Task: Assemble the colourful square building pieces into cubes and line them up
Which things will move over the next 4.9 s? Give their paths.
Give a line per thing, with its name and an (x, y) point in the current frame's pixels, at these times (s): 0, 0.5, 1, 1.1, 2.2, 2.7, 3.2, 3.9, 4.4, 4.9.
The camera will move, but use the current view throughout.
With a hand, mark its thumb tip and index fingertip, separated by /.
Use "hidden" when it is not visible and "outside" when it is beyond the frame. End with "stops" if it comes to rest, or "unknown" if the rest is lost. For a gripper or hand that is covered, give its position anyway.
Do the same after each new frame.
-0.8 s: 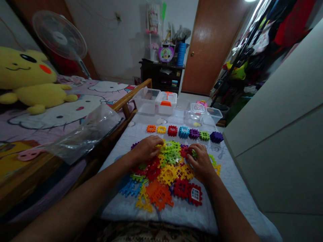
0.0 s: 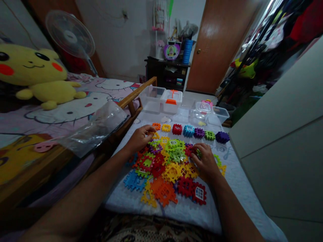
lime green square piece: (174, 143) (174, 143) (174, 141) (173, 139) (171, 144) (172, 141) (170, 139) (170, 140) (150, 125) (147, 125)
left hand: (154, 135)/(156, 134) (160, 145)/(161, 141) (171, 147)/(175, 138) (169, 144)/(173, 136) (168, 151)/(172, 147) (170, 140)/(173, 140) (166, 138)/(171, 133) (169, 144)/(169, 136) (150, 130)/(152, 121) (145, 129)/(150, 122)

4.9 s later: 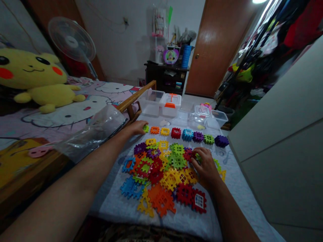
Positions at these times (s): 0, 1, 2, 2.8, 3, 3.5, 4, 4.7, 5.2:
left hand: (144, 133)/(149, 126) (143, 133)/(147, 127) (175, 148)/(180, 146) (154, 215)/(164, 174) (157, 208)/(165, 174) (157, 187)/(162, 169) (157, 178)/(162, 165) (172, 153)/(177, 147) (153, 144)/(152, 138)
right hand: (193, 158)/(191, 155) (193, 158)/(191, 155) (193, 158)/(191, 155) (182, 167)/(179, 155) (182, 167)/(178, 152) (184, 166)/(178, 151) (188, 159)/(187, 148) (193, 161)/(190, 150) (185, 166)/(182, 153)

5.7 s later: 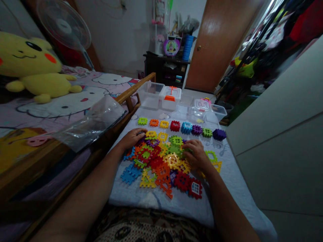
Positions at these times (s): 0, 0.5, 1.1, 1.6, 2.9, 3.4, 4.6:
green square lattice piece: (177, 150) (195, 146) (193, 148) (192, 148) (194, 148) (194, 150) (206, 137)
right hand: (184, 152)/(181, 149) (199, 141)/(199, 140) (195, 144)/(194, 143) (189, 153)/(191, 140) (190, 153)/(196, 142) (193, 154)/(197, 147) (203, 144)/(205, 134)

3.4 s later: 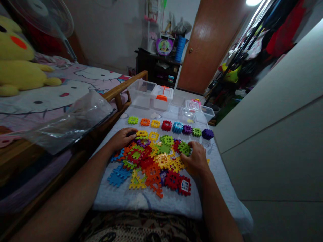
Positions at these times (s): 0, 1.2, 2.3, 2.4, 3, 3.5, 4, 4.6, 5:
green square lattice piece: (185, 149) (196, 137) (196, 132) stops
left hand: (138, 135)/(138, 133) (138, 135)/(138, 133) (138, 136)/(138, 133) (138, 136)/(138, 133) (138, 137)/(138, 133) (138, 135)/(137, 132) (157, 158)/(160, 150) (163, 197)/(177, 181) (170, 184)/(177, 175)
right hand: (183, 153)/(187, 146) (193, 143)/(195, 134) (190, 138)/(189, 127) (186, 144)/(183, 135) (184, 146)/(181, 145) (185, 144)/(183, 143) (182, 148)/(182, 147) (173, 194)/(175, 169) (175, 181)/(174, 167)

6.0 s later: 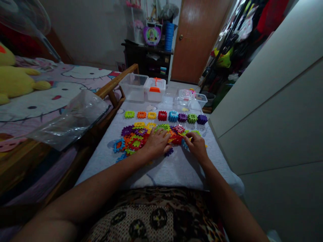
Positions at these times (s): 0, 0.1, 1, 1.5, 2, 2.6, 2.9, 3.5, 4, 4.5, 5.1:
red piece with white window: hidden hidden hidden (174, 133) (185, 136) (185, 140) (186, 127) (180, 127) (181, 115) (163, 113) (162, 114)
left hand: (172, 145)/(171, 138) (171, 144)/(172, 135) (138, 127)/(137, 125) stops
right hand: (184, 137)/(184, 138) (184, 135)/(184, 137) (177, 134)/(175, 129) (176, 132)/(174, 130) (185, 138)/(184, 133) (183, 144)/(183, 136) (182, 129)/(185, 125) (178, 129)/(182, 127) (178, 120)/(179, 112) (163, 118)/(162, 110) (162, 118)/(162, 113)

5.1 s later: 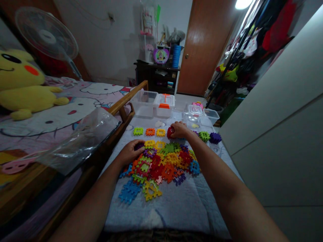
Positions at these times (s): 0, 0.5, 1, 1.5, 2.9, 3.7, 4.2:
red square lattice piece: (186, 157) (187, 157) (196, 149) (191, 154) (196, 154) stops
right hand: (171, 136)/(171, 130) (183, 154)/(185, 146) (193, 156)/(192, 146) (187, 156)/(185, 152) (196, 158)/(196, 151) (195, 159)/(193, 148) (194, 159)/(193, 146)

